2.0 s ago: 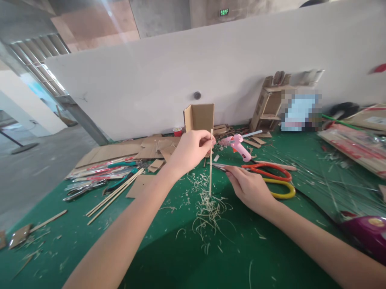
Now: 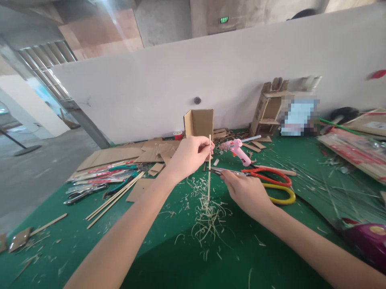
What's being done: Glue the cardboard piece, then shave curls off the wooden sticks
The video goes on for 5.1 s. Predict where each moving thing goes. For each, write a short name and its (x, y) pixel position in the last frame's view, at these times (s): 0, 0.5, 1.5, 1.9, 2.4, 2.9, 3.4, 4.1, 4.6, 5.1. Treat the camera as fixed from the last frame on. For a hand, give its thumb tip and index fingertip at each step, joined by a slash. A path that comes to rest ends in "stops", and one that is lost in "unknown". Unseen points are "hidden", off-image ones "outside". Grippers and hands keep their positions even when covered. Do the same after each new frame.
small metal craft knife: (218, 173) (213, 189) (216, 175) (214, 175) (215, 178) (213, 178) (214, 174) (214, 180) (217, 174) (210, 188)
right hand: (225, 177)/(225, 177) (222, 189)/(225, 193) (223, 180)/(226, 183) (222, 179)/(225, 182) (220, 180)/(225, 184) (219, 182)/(225, 186) (221, 178)/(227, 180) (221, 183)/(225, 186) (223, 180)/(217, 175) (217, 188)/(221, 190)

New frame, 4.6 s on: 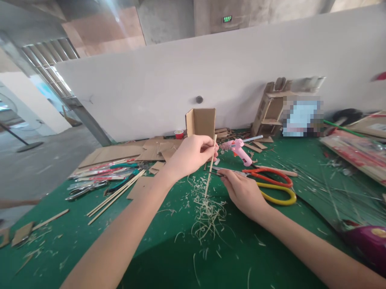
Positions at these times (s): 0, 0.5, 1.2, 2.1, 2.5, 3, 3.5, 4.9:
thin wooden stick: (211, 165) (207, 165) (210, 165) (205, 164) (203, 163) (204, 162) (203, 164) (210, 164)
small metal craft knife: (218, 173) (211, 187) (214, 178) (211, 182) (209, 188) (209, 188) (213, 179) (218, 169)
left hand: (217, 148)/(220, 154) (213, 147)/(214, 152) (216, 148)/(217, 154) (210, 147)/(211, 152) (210, 146)/(210, 151) (210, 146)/(210, 152) (209, 146)/(209, 151) (219, 148)/(217, 154)
right hand: (224, 179)/(218, 174) (217, 187)/(222, 190) (219, 180)/(221, 182) (217, 184)/(222, 187) (216, 187)/(222, 191) (215, 188)/(221, 191) (219, 181)/(224, 184) (224, 172)/(225, 173)

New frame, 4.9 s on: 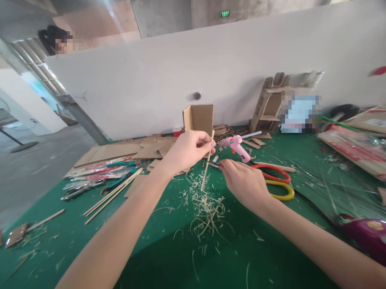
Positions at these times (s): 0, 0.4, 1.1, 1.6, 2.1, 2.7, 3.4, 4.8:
small metal craft knife: (216, 165) (210, 179) (217, 167) (215, 166) (214, 167) (214, 167) (206, 184) (213, 166)
right hand: (222, 169)/(224, 170) (219, 183)/(220, 186) (222, 170)/(226, 172) (220, 170)/(225, 172) (219, 173)/(224, 175) (220, 172)/(225, 173) (218, 184)/(218, 187) (218, 173)/(222, 175)

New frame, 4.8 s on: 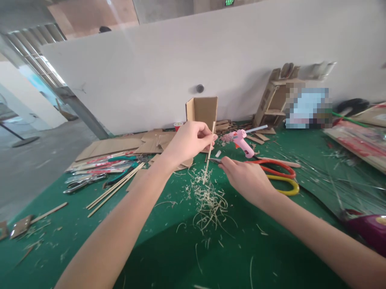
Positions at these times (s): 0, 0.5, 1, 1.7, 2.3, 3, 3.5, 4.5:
small metal craft knife: (217, 161) (215, 164) (215, 163) (216, 163) (210, 180) (213, 171) (211, 173) (217, 162)
right hand: (222, 168)/(226, 170) (221, 168)/(225, 171) (221, 170)/(225, 173) (222, 168)/(226, 170) (219, 181)/(219, 183) (224, 175)/(216, 170) (220, 176)/(217, 175) (224, 167)/(222, 165)

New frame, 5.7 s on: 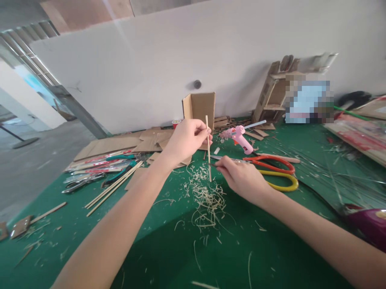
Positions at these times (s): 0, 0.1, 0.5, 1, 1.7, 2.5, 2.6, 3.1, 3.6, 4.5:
small metal craft knife: (214, 165) (212, 173) (214, 165) (211, 178) (216, 157) (218, 158) (217, 156) (218, 157) (215, 158) (211, 168)
left hand: (214, 130)/(212, 138) (213, 130)/(211, 138) (215, 131)/(213, 139) (215, 131)/(213, 139) (214, 131)/(214, 139) (215, 132)/(216, 140) (215, 132)/(217, 140) (214, 132)/(218, 140) (213, 132)/(216, 139) (211, 128)/(218, 119)
right hand: (221, 168)/(220, 167) (219, 173)/(220, 174) (221, 166)/(221, 165) (220, 175)/(221, 175) (223, 163)/(224, 161) (225, 158)/(226, 156) (224, 160)/(225, 159) (224, 159)/(225, 159) (222, 166)/(222, 166) (221, 167)/(219, 167)

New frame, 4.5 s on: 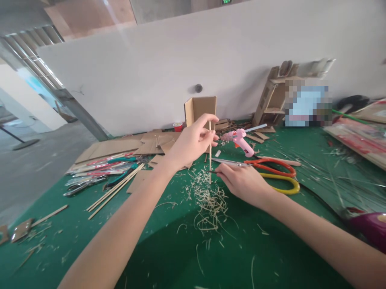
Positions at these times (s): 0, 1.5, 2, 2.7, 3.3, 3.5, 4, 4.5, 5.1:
small metal craft knife: (213, 171) (221, 161) (215, 178) (219, 160) (220, 161) (220, 160) (220, 160) (218, 160) (215, 172)
left hand: (214, 132)/(221, 124) (218, 128)/(223, 125) (219, 128)/(223, 125) (216, 127)/(221, 125) (217, 128)/(224, 126) (218, 128)/(226, 126) (217, 127)/(223, 126) (215, 126)/(221, 127) (213, 125)/(219, 125)
right hand: (223, 171)/(222, 171) (228, 160)/(226, 160) (222, 172)/(222, 173) (224, 165)/(223, 163) (228, 160)/(227, 158) (228, 159)/(227, 158) (228, 164)/(227, 164) (226, 163)/(226, 164) (224, 169)/(224, 171)

